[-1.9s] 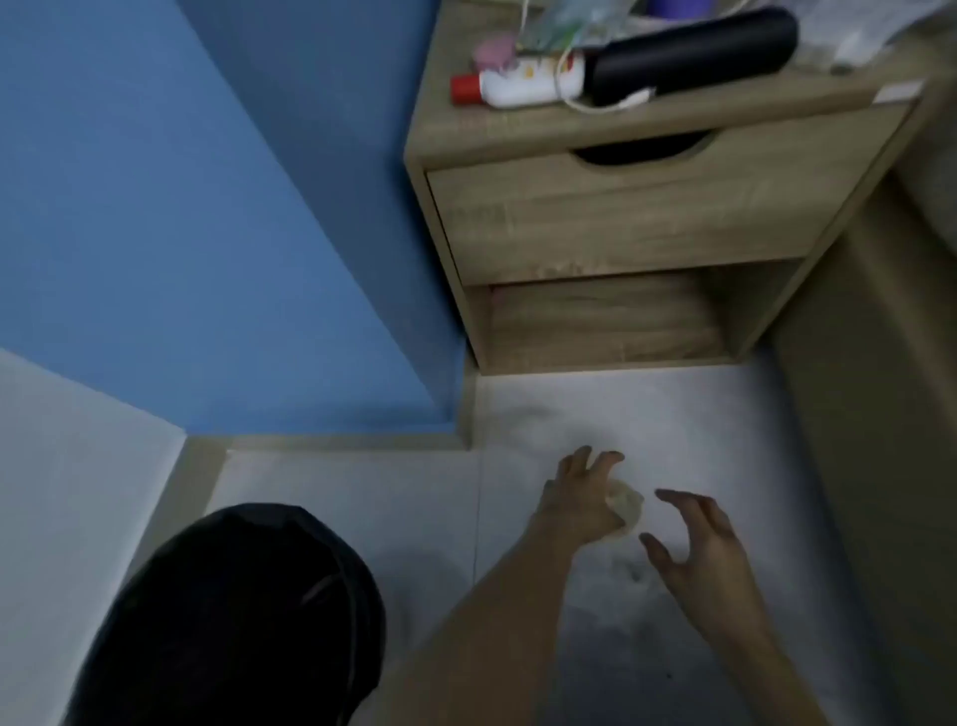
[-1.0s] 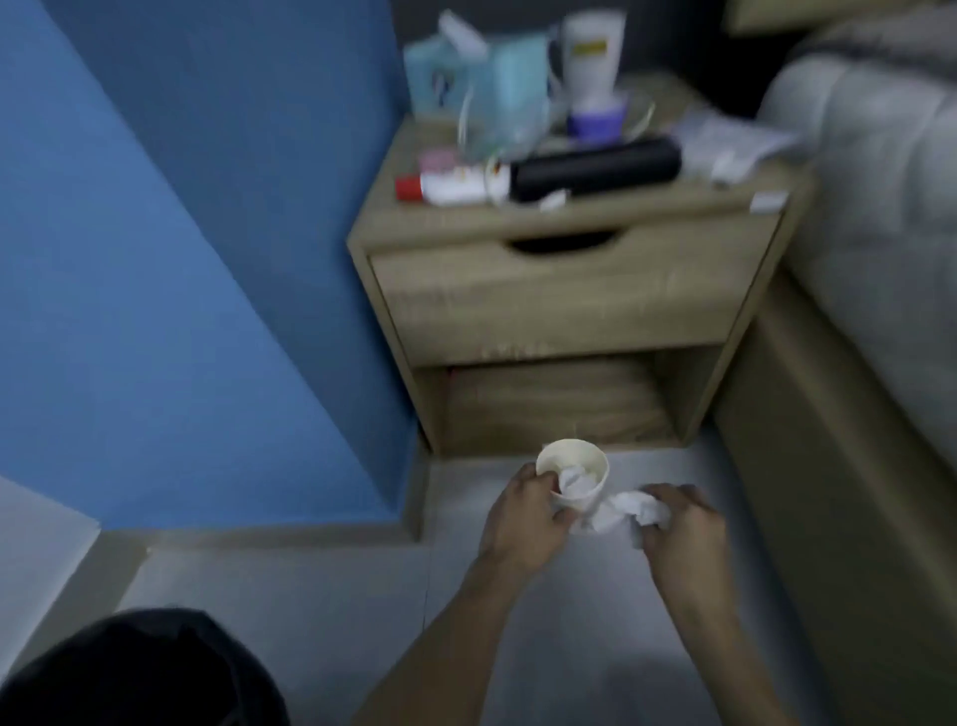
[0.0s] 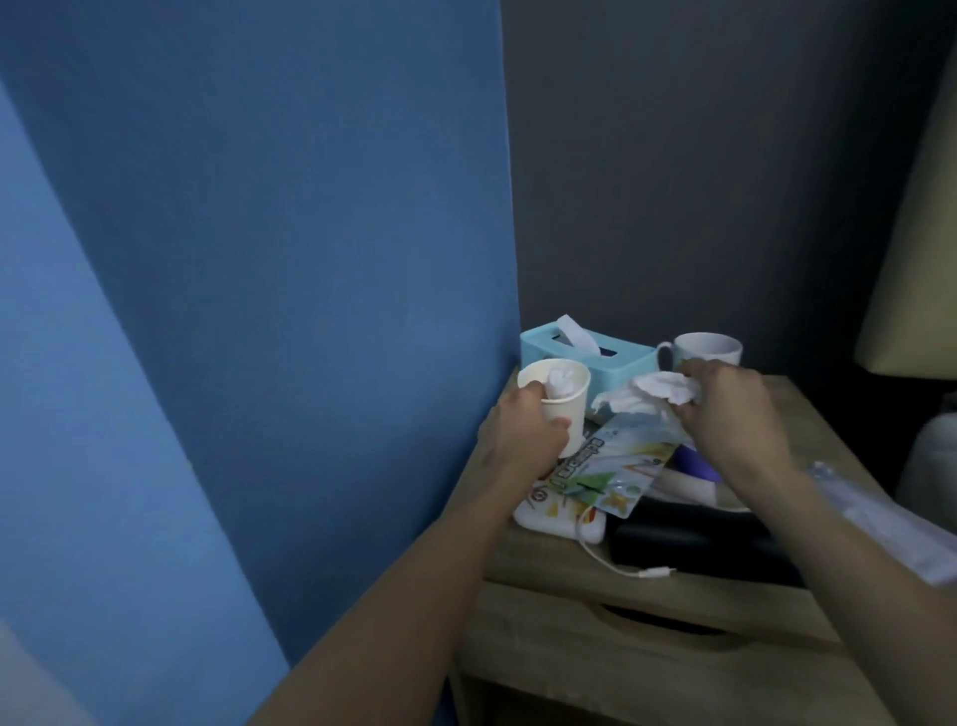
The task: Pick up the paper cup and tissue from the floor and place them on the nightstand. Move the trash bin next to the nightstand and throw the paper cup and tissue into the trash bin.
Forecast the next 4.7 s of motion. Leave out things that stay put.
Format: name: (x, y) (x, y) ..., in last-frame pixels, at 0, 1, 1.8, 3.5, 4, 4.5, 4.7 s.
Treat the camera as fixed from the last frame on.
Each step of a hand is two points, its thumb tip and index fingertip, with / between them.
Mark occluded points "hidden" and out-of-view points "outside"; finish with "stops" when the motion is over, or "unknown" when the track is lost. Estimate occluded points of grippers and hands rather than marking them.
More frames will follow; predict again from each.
white paper cup: (556, 401) (560, 398) (591, 393) (580, 392) stops
crumpled white tissue: (648, 397) (733, 421) (751, 440) stops
left hand: (560, 413)/(539, 396) (558, 410)/(547, 378) (595, 401)/(589, 365) (647, 582)/(634, 499) (698, 584)/(639, 505) outside/(588, 638) outside
right hand: (679, 390)/(678, 375) (726, 417)/(749, 414) (743, 417)/(761, 399) (694, 588)/(695, 498) unknown

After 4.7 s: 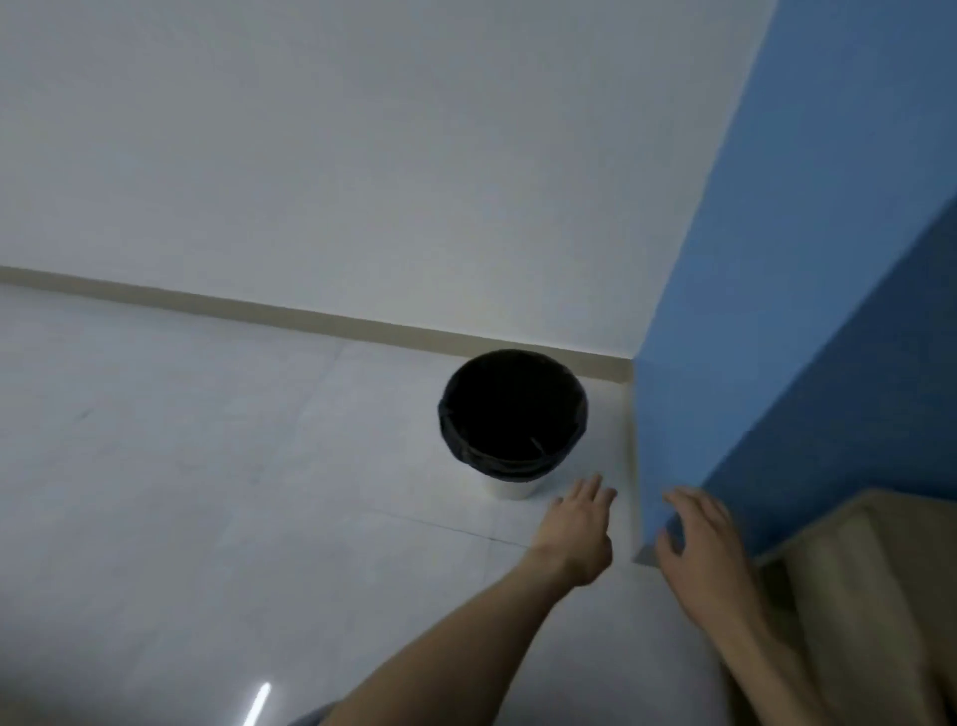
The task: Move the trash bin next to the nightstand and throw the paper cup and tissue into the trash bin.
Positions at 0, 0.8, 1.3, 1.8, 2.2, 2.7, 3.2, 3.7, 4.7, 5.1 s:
white paper cup: outside outside outside outside outside outside outside outside (620, 690) hidden
crumpled white tissue: outside outside outside outside outside outside outside outside (662, 703) outside
trash bin with black liner: (513, 418) (525, 436) (598, 618) (648, 704) outside stops
left hand: (595, 526)/(609, 475) (509, 492)/(529, 487) (557, 724)/(571, 725) outside outside outside outside outside (625, 705)/(619, 652) (804, 653)/(817, 608)
right hand: (668, 533)/(673, 495) (554, 498)/(541, 494) outside outside outside outside outside outside (663, 715)/(667, 670) (832, 679)/(826, 643)

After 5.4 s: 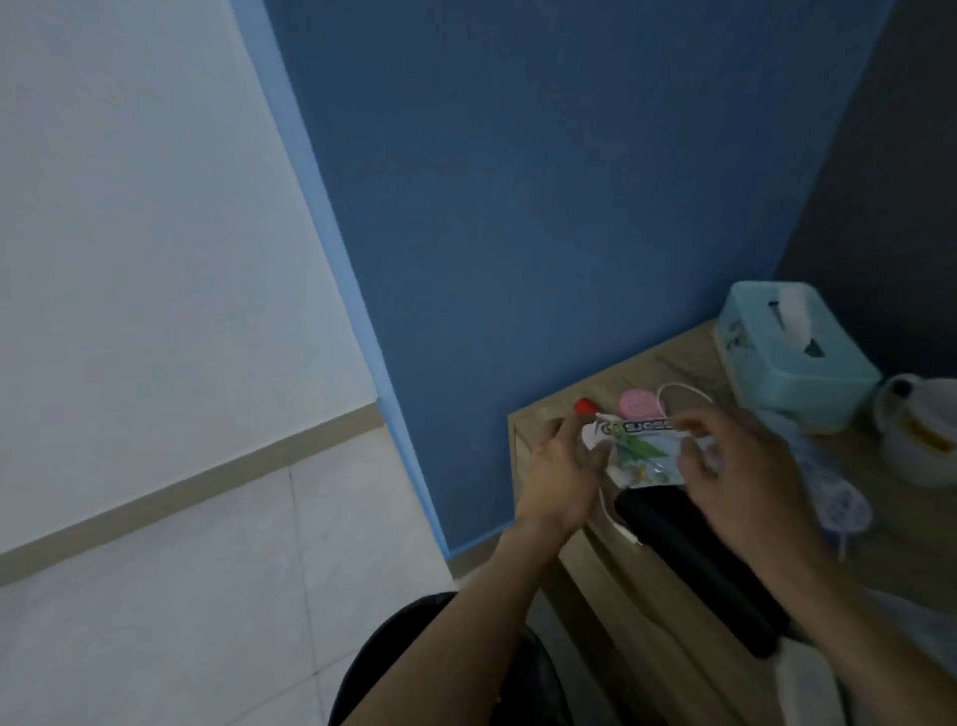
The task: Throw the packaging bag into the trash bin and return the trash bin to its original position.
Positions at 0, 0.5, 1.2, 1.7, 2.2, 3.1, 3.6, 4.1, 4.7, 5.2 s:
trash bin with black liner: (446, 671) (446, 671) (446, 671) (446, 671) (446, 671) (446, 671) (446, 671) outside (319, 659) (318, 661)
scissors packaging bag: (665, 449) (714, 446) (681, 460) (626, 467) (463, 611) (450, 722) (327, 506) stops
left hand: (607, 441)/(597, 417) (634, 443)/(611, 433) (579, 446)/(582, 440) (524, 486)/(520, 481) (373, 643)/(360, 639) outside (461, 627)/(450, 594) (349, 708)/(387, 655) (281, 653)/(296, 609) outside/(361, 704)
right hand: (685, 435)/(678, 418) (754, 505)/(772, 486) (690, 567)/(701, 559) (649, 560)/(656, 516) (625, 582)/(652, 522) (621, 590)/(640, 500) (624, 581)/(650, 511) (518, 663)/(481, 616) (433, 601)/(420, 561) outside/(379, 724)

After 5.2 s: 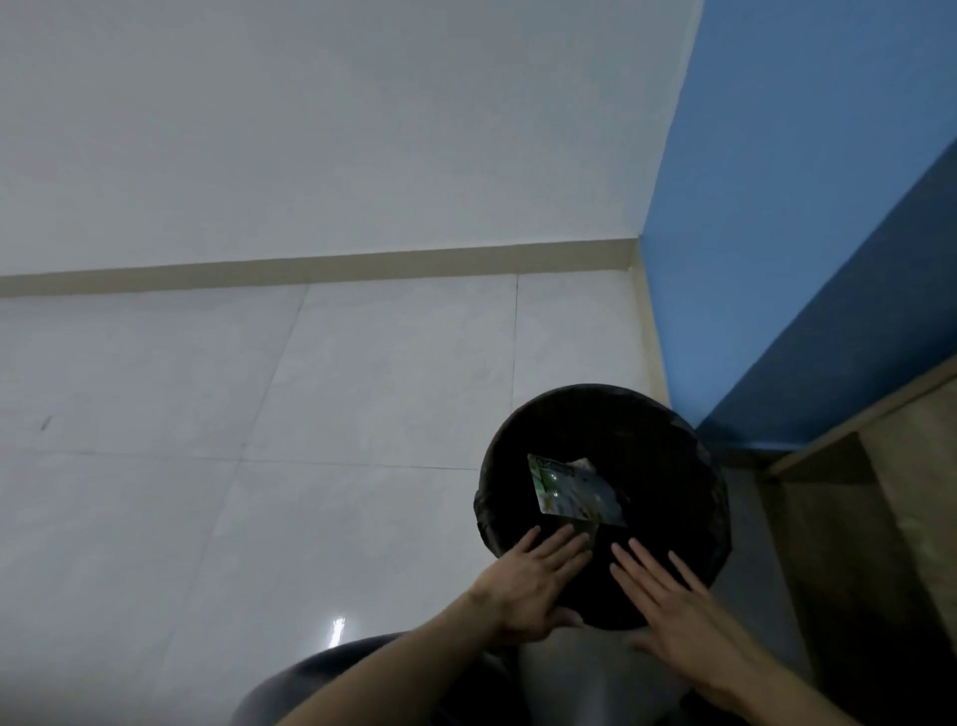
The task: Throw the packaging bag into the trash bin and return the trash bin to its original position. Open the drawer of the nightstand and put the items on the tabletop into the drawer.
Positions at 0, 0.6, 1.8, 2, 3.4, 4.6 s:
trash bin with black liner: (603, 501) (596, 328) (599, 319) stops
wooden nightstand drawer: (915, 501) hidden outside outside outside hidden
left hand: (583, 617)/(592, 544) (577, 387)/(573, 349) outside outside outside/(933, 568) outside/(920, 554)
right hand: (622, 654)/(603, 571) (607, 385)/(631, 369) outside outside outside outside

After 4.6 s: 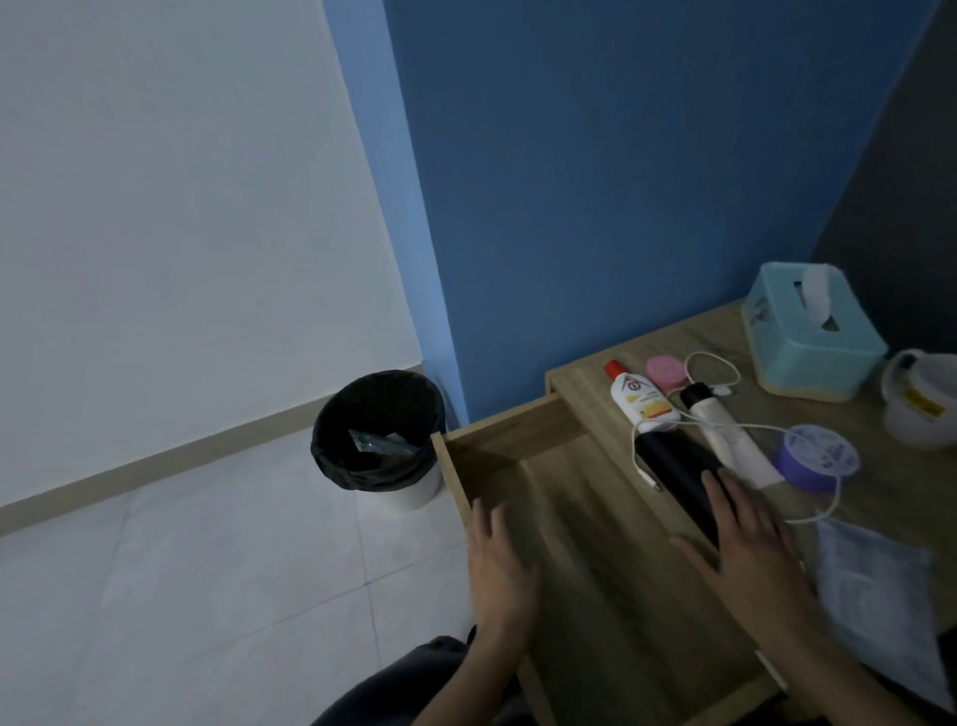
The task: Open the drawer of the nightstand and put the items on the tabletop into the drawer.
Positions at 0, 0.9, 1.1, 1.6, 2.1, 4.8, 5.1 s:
large black tube: (688, 476) (717, 504) (719, 493) (721, 405) (665, 395) (499, 486) (502, 487)
white tube with black cap: (730, 437) (734, 429) (755, 439) (844, 429) (831, 393) (547, 512) (551, 508)
left hand: (538, 544)/(506, 498) (693, 511)/(719, 456) (700, 500)/(717, 446) (754, 420)/(712, 376) (667, 353)/(686, 387) (541, 528)/(530, 511) (551, 516)/(543, 497)
right hand: (677, 537)/(707, 491) (742, 464)/(772, 464) (797, 442)/(807, 446) (865, 431)/(860, 461) (836, 427)/(827, 426) (563, 541)/(569, 513) (551, 529)/(554, 511)

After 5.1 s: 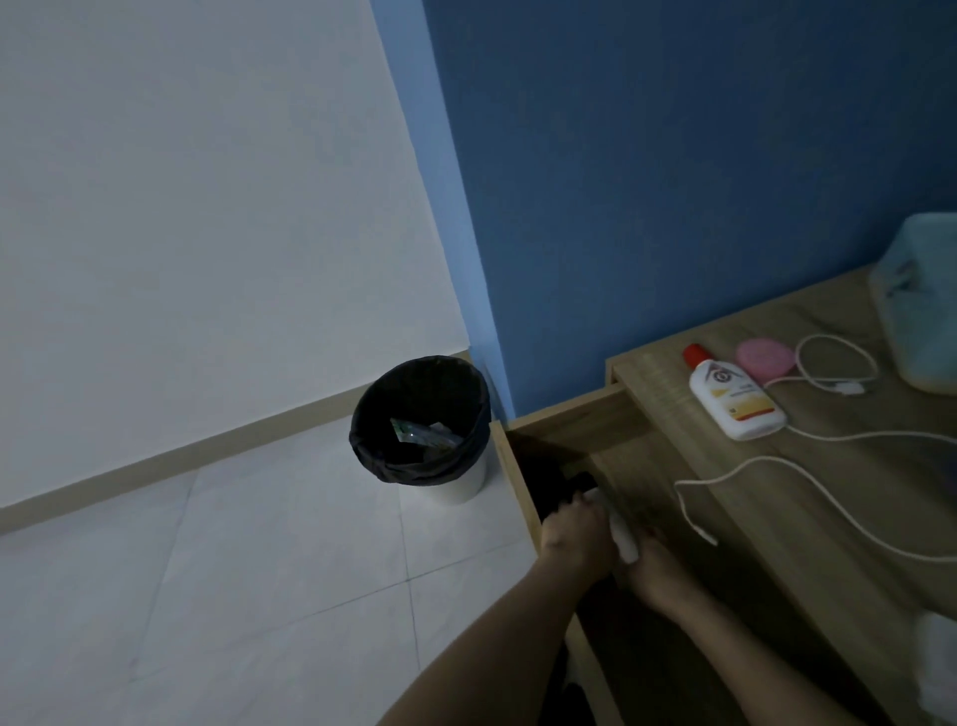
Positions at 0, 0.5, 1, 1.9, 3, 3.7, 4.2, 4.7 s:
large black tube: (553, 494) (590, 556) stops
white tube with black cap: (613, 524) (636, 536) stops
white bottle with red cap: (733, 397) (733, 397) (733, 387) (595, 445) (587, 471) (586, 501) stops
small round pink container: (764, 358) (764, 358) (762, 356) (638, 483) hidden hidden (643, 625) (643, 625)
white charger plug: (938, 663) (938, 663) (938, 663) (938, 663) (938, 663) (938, 663) outside (869, 544)
left hand: (612, 533)/(603, 508) (720, 407)/(711, 366) (765, 391)/(702, 352) (622, 463)/(581, 436) (602, 486)/(584, 456) (886, 521)/(858, 464) outside (886, 572)/(857, 506)
right hand: (613, 549)/(615, 525) (796, 394)/(790, 361) (752, 373)/(763, 362) (627, 508)/(631, 457) (611, 658)/(611, 613) outside outside outside

